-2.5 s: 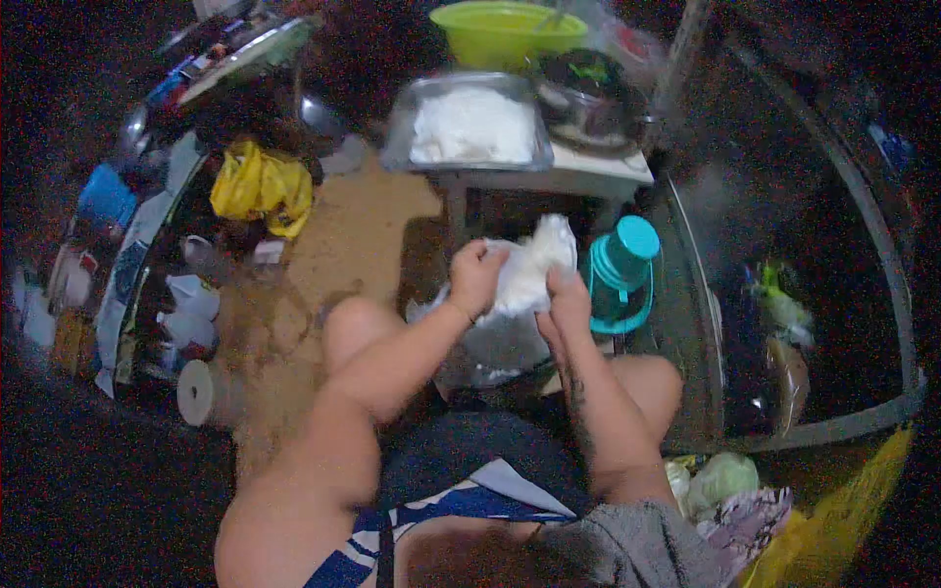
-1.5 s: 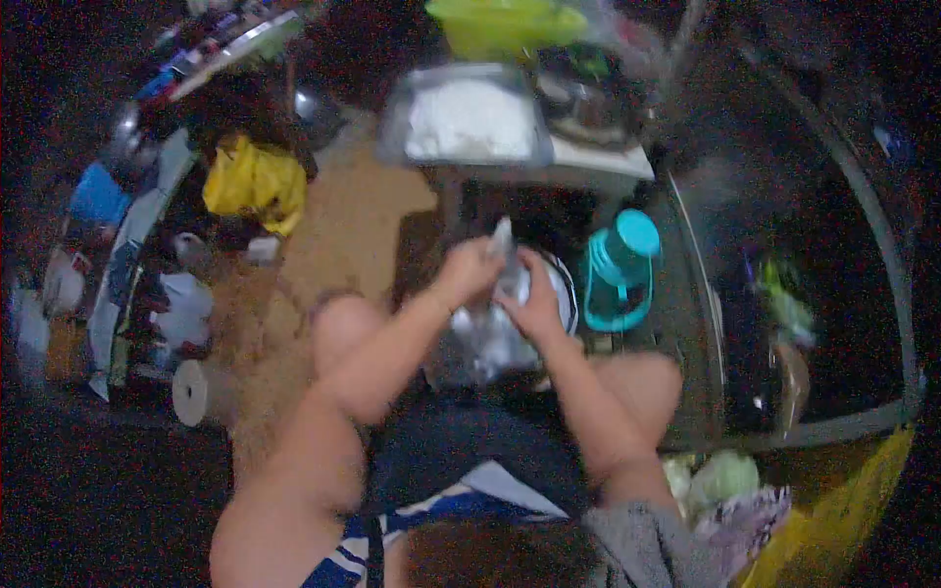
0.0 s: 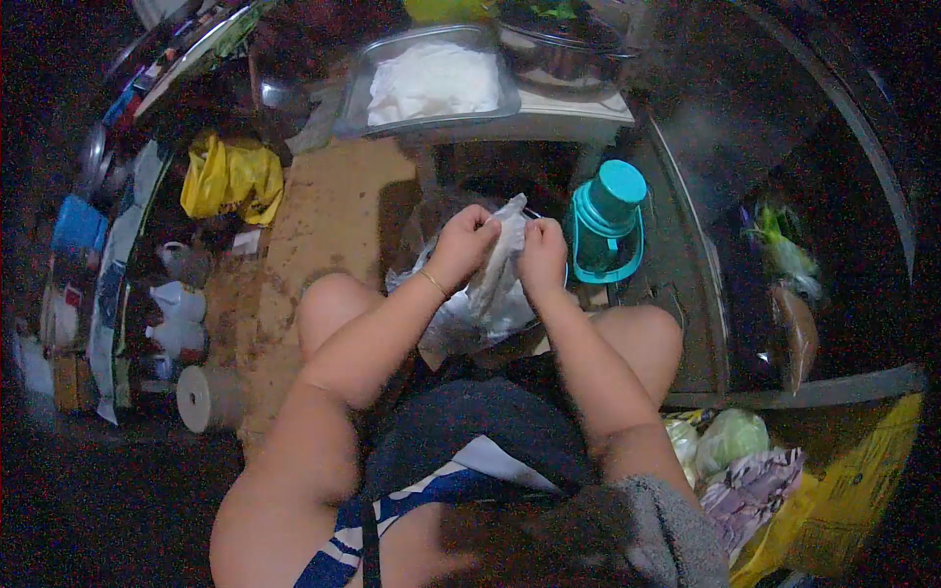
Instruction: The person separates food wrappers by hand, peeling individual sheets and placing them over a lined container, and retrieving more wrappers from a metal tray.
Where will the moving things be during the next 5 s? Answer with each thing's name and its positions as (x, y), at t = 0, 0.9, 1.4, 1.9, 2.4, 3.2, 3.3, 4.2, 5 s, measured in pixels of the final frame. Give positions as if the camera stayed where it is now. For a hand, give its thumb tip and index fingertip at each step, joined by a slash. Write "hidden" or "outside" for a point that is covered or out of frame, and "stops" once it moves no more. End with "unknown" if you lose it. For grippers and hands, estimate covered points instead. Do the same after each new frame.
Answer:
stack of white food wrappers: (504, 247) (506, 247) (496, 243) (507, 258) (469, 272) (469, 286) (468, 288) (467, 272) (473, 273)
left hand: (496, 226)/(491, 229) (497, 225)/(493, 229) (479, 213)/(476, 224) (495, 233)/(489, 236) (472, 252)/(469, 250) (463, 252)/(457, 259) (461, 251)/(455, 259) (453, 239)/(450, 251) (472, 250)/(465, 254)
right hand: (531, 226)/(531, 227) (534, 224)/(533, 230) (527, 228)/(523, 230) (512, 233)/(517, 242) (483, 256)/(489, 262) (493, 259)/(496, 265) (493, 258)/(496, 263) (504, 256)/(500, 258) (494, 251)/(497, 256)

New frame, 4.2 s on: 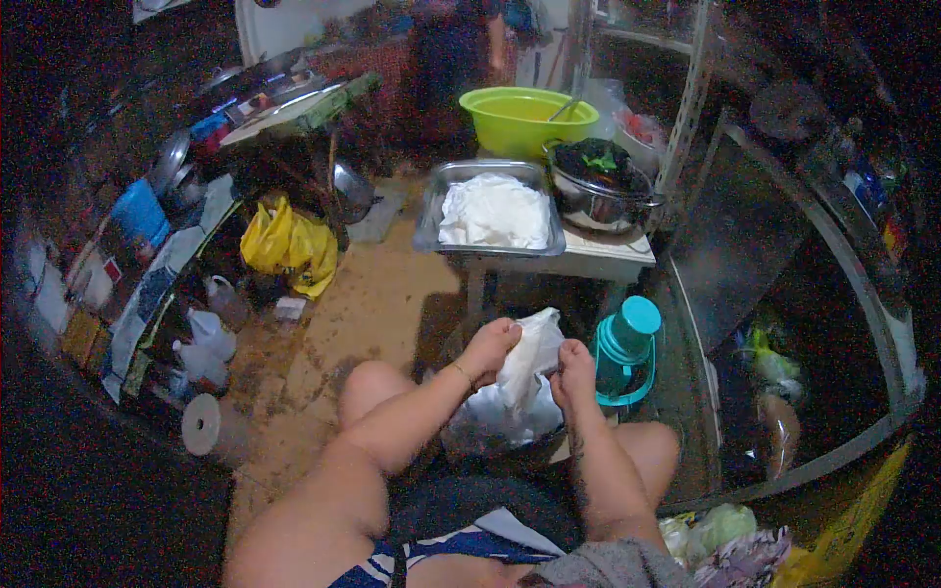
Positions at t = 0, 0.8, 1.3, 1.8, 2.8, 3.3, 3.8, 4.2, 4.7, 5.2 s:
stack of white food wrappers: (529, 357) (536, 358) (540, 361) (546, 338) (546, 347) (537, 342) (521, 330) (512, 322) (467, 302) (472, 344)
single thin white food wrapper: hidden hidden hidden hidden hidden (556, 357) (554, 350) (550, 347) (585, 364) (511, 210)
left hand: (522, 327)/(518, 338) (539, 339)/(531, 341) (537, 345)/(529, 344) (542, 343)/(535, 344) (531, 335)/(521, 336) (516, 321)/(504, 327) (500, 300)/(487, 304) (489, 294)/(476, 297) (460, 294)/(456, 287) (468, 321)/(468, 314)
right hand: (563, 345)/(559, 346) (556, 341)/(557, 345) (553, 348)/(559, 347) (550, 348)/(551, 351) (576, 346)/(574, 354) (586, 345)/(589, 350) (588, 345)/(592, 348) (582, 338)/(585, 341) (591, 335)/(594, 344) (519, 141)/(515, 147)

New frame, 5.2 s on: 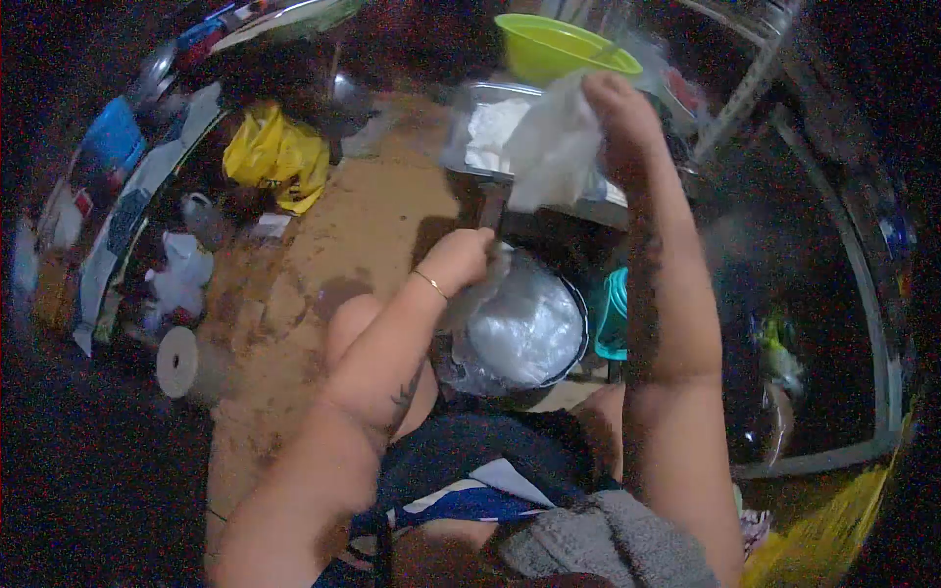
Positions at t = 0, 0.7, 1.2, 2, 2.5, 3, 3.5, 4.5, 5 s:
stack of white food wrappers: (482, 282) (540, 260) (531, 267) (559, 275) (544, 275) (535, 293) (545, 290) (565, 273) (553, 273)
single thin white food wrapper: (556, 144) (534, 133) hidden hidden hidden hidden hidden hidden hidden
left hand: (481, 257)/(481, 249) (531, 226)/(529, 230) (509, 218)/(512, 213) (551, 290)/(540, 282) (535, 276)/(536, 280) (531, 268)/(530, 276) (544, 309)/(539, 290) (553, 314)/(549, 294) (535, 297)/(535, 288)
right hand: (587, 73)/(579, 79) (615, 271)/(580, 279) (581, 286)/(571, 265) (542, 299)/(550, 280) (542, 293)/(548, 290) (541, 295)/(546, 296) (547, 292)/(538, 294) (568, 283)/(558, 279) (559, 287)/(555, 286)

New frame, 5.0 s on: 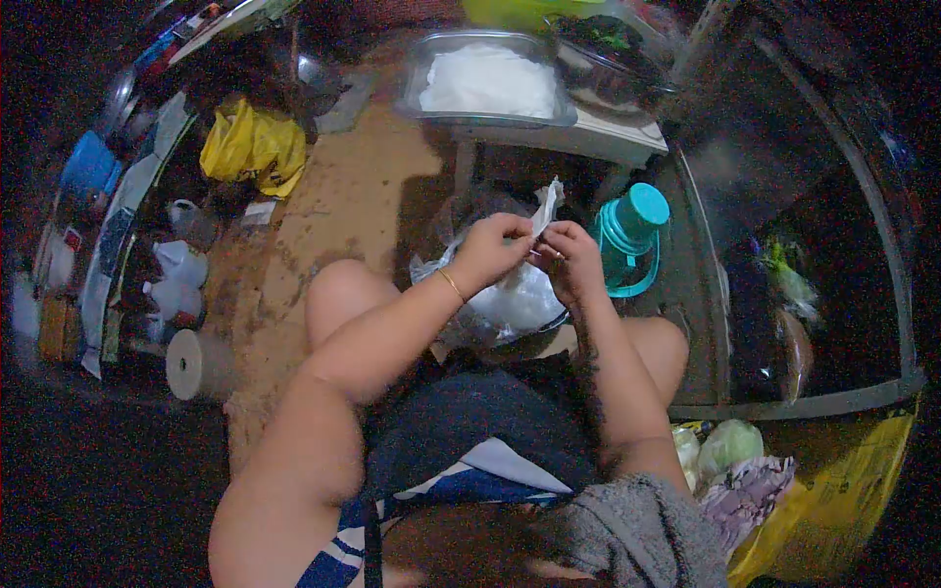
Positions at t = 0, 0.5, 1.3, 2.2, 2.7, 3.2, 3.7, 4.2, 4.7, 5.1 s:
stack of white food wrappers: (544, 216) (546, 216) (541, 231) (536, 230) (524, 232) (512, 219) (508, 218) (523, 217) (533, 233) (523, 244)
left hand: (529, 242)/(528, 233) (536, 243)/(528, 237) (531, 234)/(528, 237) (527, 218)/(523, 223) (519, 216)/(515, 225) (509, 202)/(502, 207) (504, 202)/(497, 209) (522, 209)/(516, 212) (526, 215)/(523, 217) (520, 207)/(513, 207)
right hand: (551, 229)/(547, 228) (542, 235)/(542, 238) (547, 233)/(542, 237) (553, 234)/(555, 241) (545, 230)/(548, 236) (831, 364)/(854, 345) unknown

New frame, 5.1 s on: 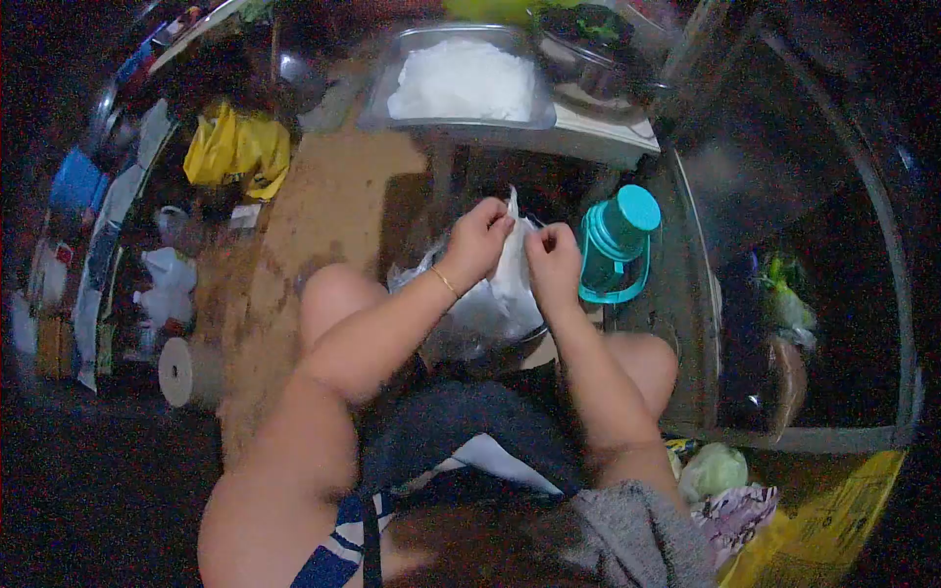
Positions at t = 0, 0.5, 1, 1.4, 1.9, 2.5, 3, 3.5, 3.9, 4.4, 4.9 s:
stack of white food wrappers: (512, 257) (495, 240) (496, 251) (503, 236) (507, 224) (507, 221) (504, 230) (507, 226) (507, 249) (511, 228) (511, 244)
left hand: (510, 220)/(503, 219) (492, 195)/(490, 191) (496, 196)/(495, 192) (511, 226)/(499, 227) (496, 223)/(491, 224) (498, 213)/(498, 218) (501, 215)/(494, 226) (500, 225)/(504, 232) (506, 227)/(501, 236) (491, 205)/(491, 213) (506, 223)/(502, 226)
right hand: (530, 233)/(540, 239) (505, 262)/(501, 259) (517, 255)/(512, 250) (506, 244)/(500, 242) (523, 231)/(515, 227) (519, 249)/(507, 229) (526, 255)/(506, 233) (496, 255)/(514, 225) (508, 246)/(516, 252) (537, 237)/(535, 241) (536, 231)/(536, 228)

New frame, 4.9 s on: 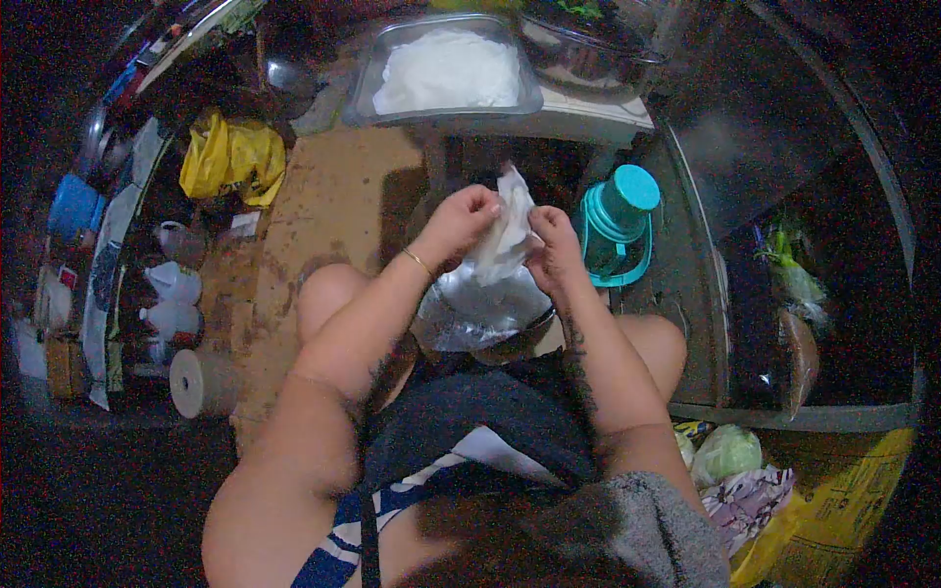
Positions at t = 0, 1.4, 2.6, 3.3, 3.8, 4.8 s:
stack of white food wrappers: (507, 228) (509, 243) (515, 244) (517, 214) (510, 206) (509, 211)
left hand: (500, 207)/(497, 211) (494, 208)/(484, 214) (504, 211)/(497, 212) (478, 195)/(468, 189) (466, 185)/(459, 184) (466, 193)/(451, 192)
right hand: (531, 213)/(532, 211) (539, 223)/(543, 227) (525, 217)/(522, 224) (525, 236)/(531, 219) (555, 208)/(544, 198) (536, 218)/(543, 213)

